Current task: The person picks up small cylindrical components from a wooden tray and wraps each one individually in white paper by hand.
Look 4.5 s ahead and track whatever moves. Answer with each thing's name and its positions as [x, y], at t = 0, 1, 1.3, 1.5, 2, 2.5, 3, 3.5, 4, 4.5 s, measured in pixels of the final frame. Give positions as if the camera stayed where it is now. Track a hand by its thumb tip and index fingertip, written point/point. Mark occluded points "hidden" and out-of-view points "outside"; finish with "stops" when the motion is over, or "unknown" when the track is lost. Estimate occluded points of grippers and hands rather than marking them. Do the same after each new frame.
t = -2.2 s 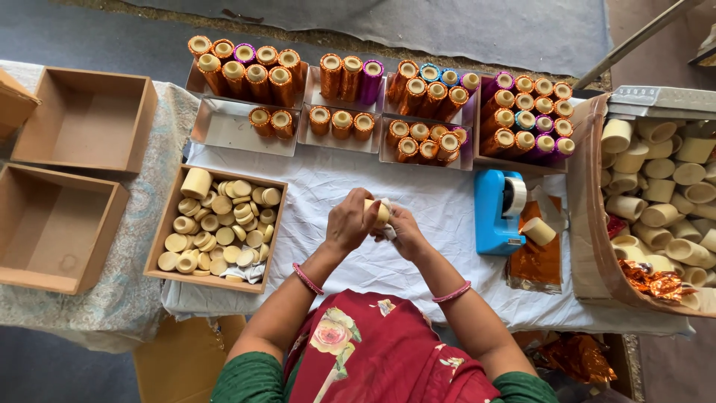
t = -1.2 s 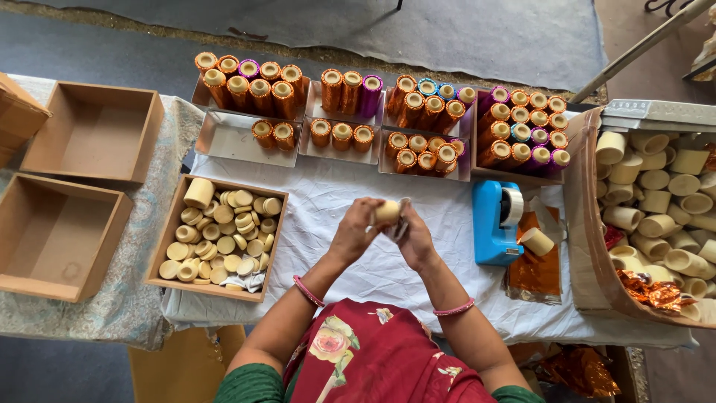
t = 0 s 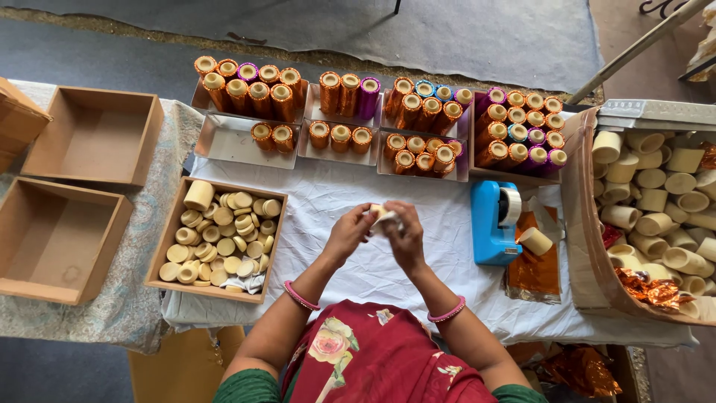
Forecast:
cream cylindrical cup: [378, 214] [374, 214] [382, 230] [369, 207] [370, 208] stops
small white cloth: [386, 221] [387, 211] [385, 207] [358, 222] [366, 224] [387, 209] [376, 221] [361, 225] [369, 217] [381, 203]
left hand: [375, 213]/[378, 208] [370, 209]/[371, 201] [380, 217]/[385, 211] [355, 202]/[366, 203] [360, 199]/[367, 194] [362, 202]/[372, 192] [359, 201]/[373, 200] [359, 198]/[372, 197] stops
right hand: [385, 219]/[387, 206] [396, 216]/[395, 203] [387, 215]/[389, 196] [368, 236]/[363, 223] [372, 234]/[369, 221] [382, 218]/[384, 205] [379, 225]/[373, 211] [372, 232]/[368, 222] [375, 222]/[371, 212] [378, 221]/[377, 209]

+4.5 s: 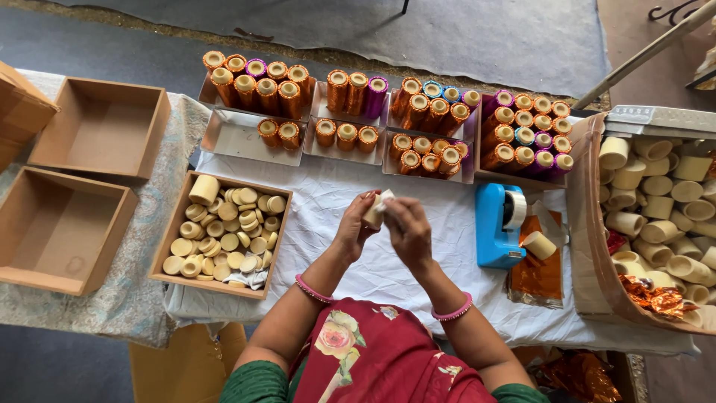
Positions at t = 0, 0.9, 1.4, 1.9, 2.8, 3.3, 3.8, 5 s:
small white cloth: [386, 203] [373, 211] [386, 200] [382, 205] [375, 211] [382, 202] [378, 211] [382, 199]

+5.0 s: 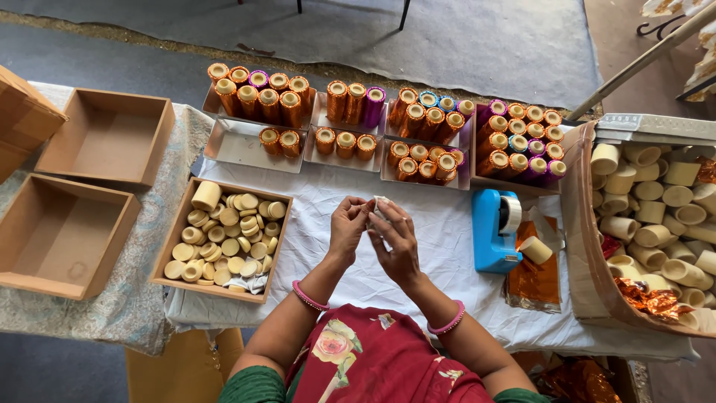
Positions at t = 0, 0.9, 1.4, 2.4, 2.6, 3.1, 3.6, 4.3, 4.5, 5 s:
small white cloth: [380, 205] [390, 211] [392, 209] [395, 214] [383, 216] [376, 217] [372, 219] [383, 215] [383, 210] [393, 220]
left hand: [370, 203]/[367, 204] [378, 210]/[375, 217] [381, 213]/[379, 217] [394, 233]/[382, 204] [389, 234]/[378, 206] [383, 224]/[376, 203] [381, 226]/[374, 208] [384, 217]/[373, 193] [386, 224]/[378, 198] [391, 218]/[375, 200]
right hand: [371, 230]/[371, 216] [375, 229]/[386, 202] [374, 230]/[389, 195] [389, 218]/[393, 200] [379, 224]/[384, 203] [375, 229]/[376, 207] [377, 231]/[378, 207] [380, 229]/[378, 212] [381, 226]/[381, 205] [414, 209]/[393, 194]

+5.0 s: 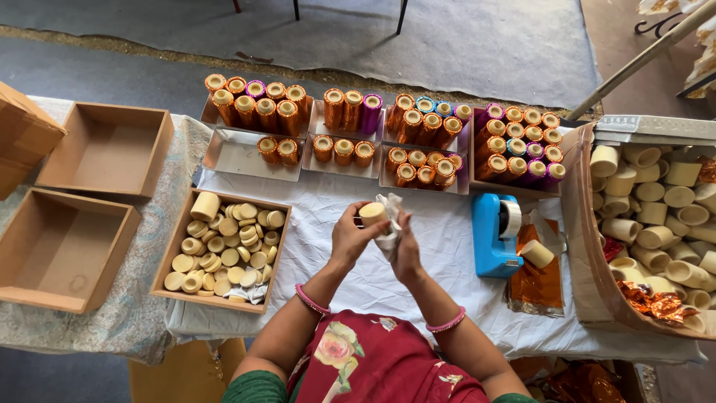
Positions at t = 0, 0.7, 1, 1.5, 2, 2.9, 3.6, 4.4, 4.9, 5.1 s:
cream cylindrical cup: [374, 216] [381, 226] [381, 235] [389, 229] [383, 231] [366, 226] [388, 233] [384, 235] [378, 224] [370, 229]
small white cloth: [389, 225] [394, 237] [395, 241] [399, 252] [395, 239] [380, 234] [396, 252] [396, 237] [390, 235] [385, 240]
left hand: [387, 223]/[371, 205] [373, 212]/[369, 219] [373, 214]/[381, 226] [392, 232]/[382, 212] [373, 215]/[376, 222] [353, 206]/[365, 228] [393, 238]/[383, 215] [380, 221]/[380, 224] [366, 209]/[372, 213] [357, 208]/[369, 232]
right hand: [410, 214]/[389, 199] [391, 231]/[388, 219] [386, 235]/[389, 221] [389, 231]/[382, 225] [391, 237]/[390, 221] [380, 242]/[384, 236] [390, 234]/[384, 231] [394, 234]/[389, 224] [382, 238]/[384, 223] [384, 239]/[387, 229]

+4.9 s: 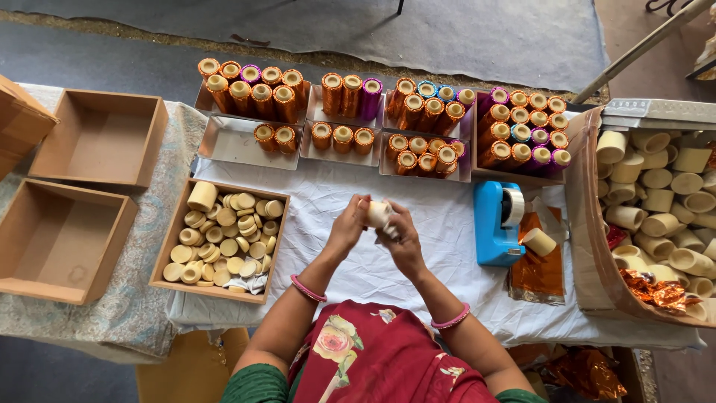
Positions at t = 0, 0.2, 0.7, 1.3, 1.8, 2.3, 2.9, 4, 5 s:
cream cylindrical cup: [377, 214] [369, 218] [387, 220] [382, 234] [379, 222] [360, 236] [380, 223] [374, 224] [368, 231]
small white cloth: [389, 225] [385, 231] [401, 232] [397, 237] [389, 237] [371, 231] [390, 235] [390, 236] [372, 221]
left hand: [364, 199]/[371, 203] [356, 198]/[369, 222] [391, 225]/[377, 207] [369, 212]/[378, 231] [382, 233]/[371, 211] [355, 214]/[357, 240] [371, 204]/[371, 213] [371, 218]/[369, 212] [360, 213]/[369, 233]
right hand: [381, 228]/[383, 213] [383, 230]/[386, 219] [400, 215]/[387, 218] [398, 236]/[393, 222] [395, 213]/[380, 218] [369, 238]/[370, 224] [390, 227]/[386, 214] [390, 224]/[391, 215] [378, 233]/[371, 220]

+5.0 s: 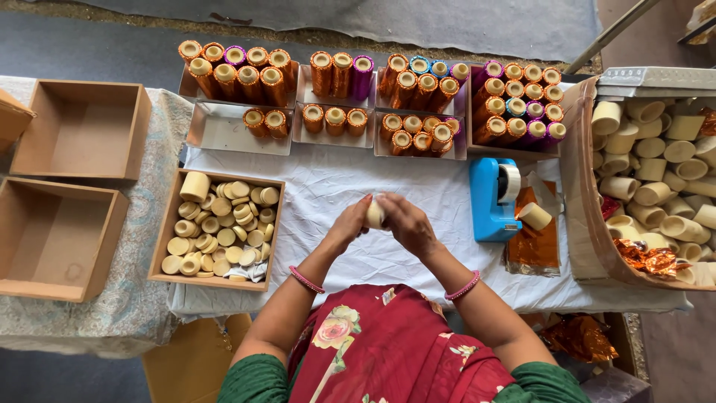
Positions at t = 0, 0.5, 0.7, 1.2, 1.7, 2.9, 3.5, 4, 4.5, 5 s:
cream cylindrical cup: [375, 213] [378, 217] [383, 204] [369, 200] [378, 213] [369, 205] [367, 202] [382, 200] [383, 194] hidden
small white cloth: [379, 203] [379, 211] [396, 204] [381, 213] [381, 203] [385, 202] [388, 212] [388, 197] [398, 206] [375, 200]
left hand: [366, 195]/[374, 215] [372, 193]/[375, 218] [378, 190]/[376, 192] [358, 183]/[361, 195] [367, 195]/[373, 201] [359, 186]/[369, 203] [368, 193]/[359, 192] [386, 212]/[380, 202] [374, 192]/[371, 198] [381, 209]/[373, 197]
right hand: [386, 214]/[379, 201] [385, 218]/[386, 197] [391, 202]/[398, 186] [383, 215]/[380, 201] [383, 215]/[381, 200] [384, 216]/[379, 202] [381, 207]/[385, 200] [393, 197]/[392, 177] [408, 188]/[399, 179] [370, 209]/[374, 183]

